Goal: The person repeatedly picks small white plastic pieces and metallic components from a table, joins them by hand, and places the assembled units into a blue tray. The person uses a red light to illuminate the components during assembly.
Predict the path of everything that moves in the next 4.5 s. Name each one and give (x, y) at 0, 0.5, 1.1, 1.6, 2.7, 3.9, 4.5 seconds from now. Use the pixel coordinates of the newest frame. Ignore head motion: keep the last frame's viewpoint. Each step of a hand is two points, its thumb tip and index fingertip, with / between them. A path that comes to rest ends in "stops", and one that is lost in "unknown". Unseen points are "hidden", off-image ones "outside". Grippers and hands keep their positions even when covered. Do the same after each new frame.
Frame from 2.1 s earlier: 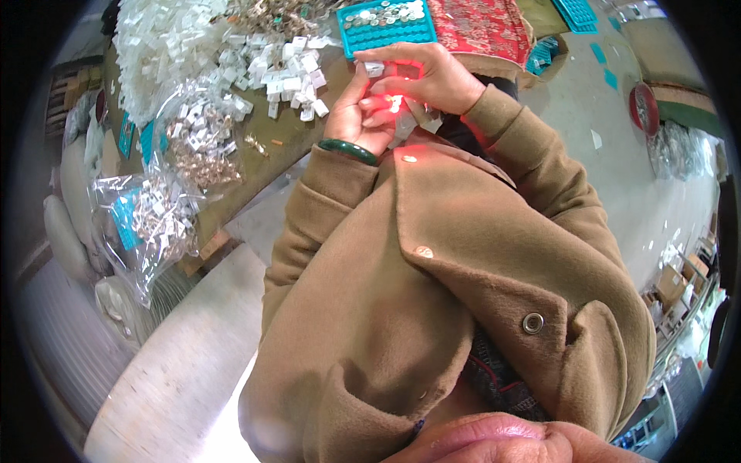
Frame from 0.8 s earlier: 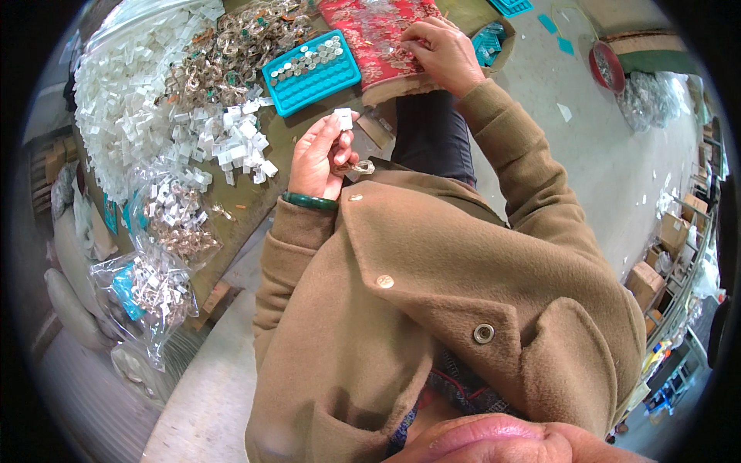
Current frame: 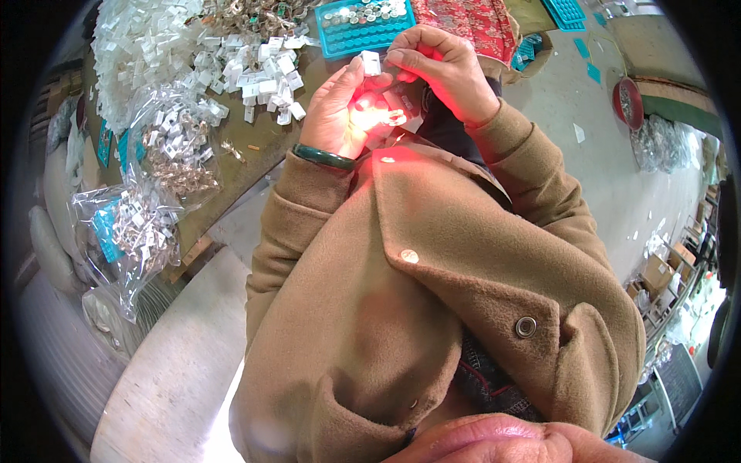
white plastic case with attached LED wires: (370, 64) (362, 68) (355, 79) (327, 122) (292, 91) (272, 121) (259, 124)
white hinged plastic case: hidden hidden hidden hidden hidden (246, 100) (231, 109)
left hand: (348, 62)/(372, 64) (341, 65)/(364, 67) (338, 71)/(356, 77) (312, 119)/(326, 114) (274, 90)/(286, 87) (257, 99)/(268, 103) (242, 101)/(254, 101)
right hand: (397, 55)/(391, 51) (379, 63)/(375, 60) (367, 71)/(365, 68) (340, 101)/(341, 100) (293, 80)/(311, 93) (292, 42)/(284, 39) (271, 28)/(258, 31)

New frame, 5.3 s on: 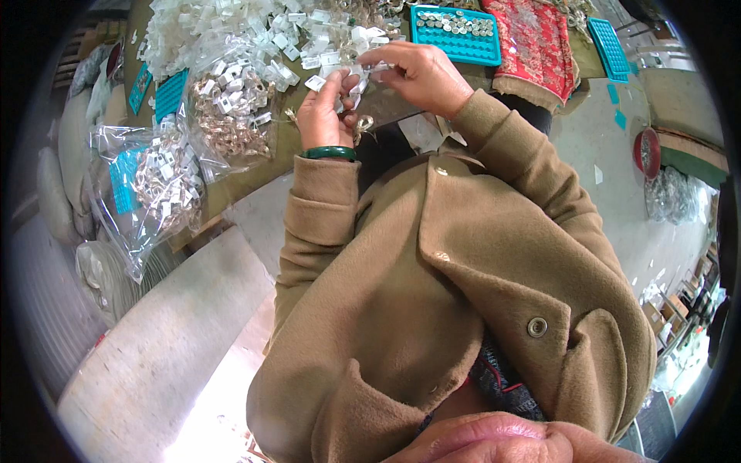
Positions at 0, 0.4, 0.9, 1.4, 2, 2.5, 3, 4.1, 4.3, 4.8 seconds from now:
white plastic case with attached LED wires: (339, 104) hidden hidden hidden hidden hidden hidden (355, 102) hidden hidden
white hinged plastic case: (315, 83) (321, 81) (319, 80) (318, 56) (328, 51) (318, 58) (317, 60) (316, 56) (337, 55) (349, 56)
coiled LED wires with small circuit board: (357, 66) (353, 52) (345, 42) (345, 44) (353, 41) (355, 48) (353, 39) (377, 39) (385, 44) (395, 50)
left hand: (336, 73)/(343, 73) (342, 76)/(348, 74) (343, 73)/(350, 70) (344, 48)/(341, 46) (348, 50)/(342, 46) (347, 46)/(347, 46) (353, 52)/(349, 51) (347, 50)/(346, 34) (376, 53)/(378, 35) (389, 51)/(388, 47)
right hand: (377, 74)/(368, 65) (370, 49)/(363, 41) (362, 53)/(353, 44) (363, 48)/(356, 38) (366, 49)/(368, 37) (370, 53)/(370, 39) (372, 46)/(365, 28) (397, 37)/(385, 31) (394, 47)/(385, 41) (394, 39)/(398, 42)

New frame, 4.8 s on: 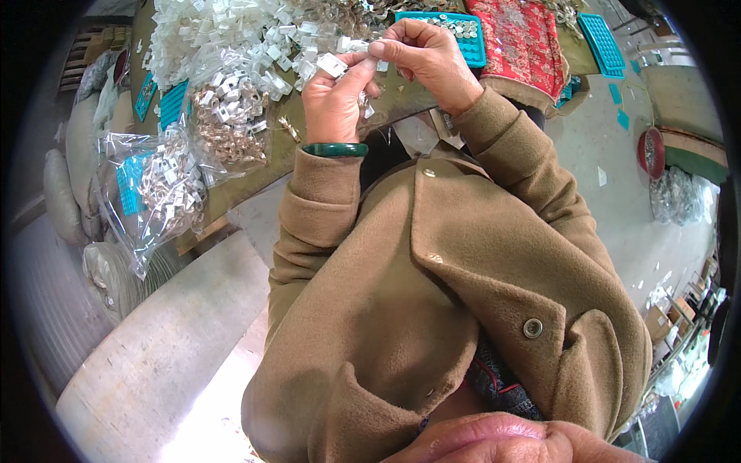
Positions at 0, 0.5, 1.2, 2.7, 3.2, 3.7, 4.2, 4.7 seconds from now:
white plastic case with attached LED wires: hidden hidden hidden hidden hidden (389, 105) (395, 110) (418, 114)
white hinged plastic case: (332, 66) (352, 68) (389, 70) (414, 46) (404, 60) (399, 65) (413, 74) (432, 75)
coiled LED wires with small circuit board: (375, 58) (391, 55) (437, 78) (429, 85) (435, 92) (431, 99) (438, 98) (459, 100)
left hand: (369, 59)/(369, 55) (386, 64)/(382, 58) (420, 78)/(415, 74) (413, 71)/(411, 51) (411, 67)/(410, 69) (395, 65)/(403, 61) (399, 68)/(410, 68) (430, 84)/(434, 79)
right hand: (374, 47)/(379, 50) (396, 53)/(396, 53) (438, 57)/(434, 58) (427, 72)/(425, 71) (431, 78)/(419, 62) (438, 82)/(437, 64) (451, 84)/(453, 73) (475, 34)/(473, 25)

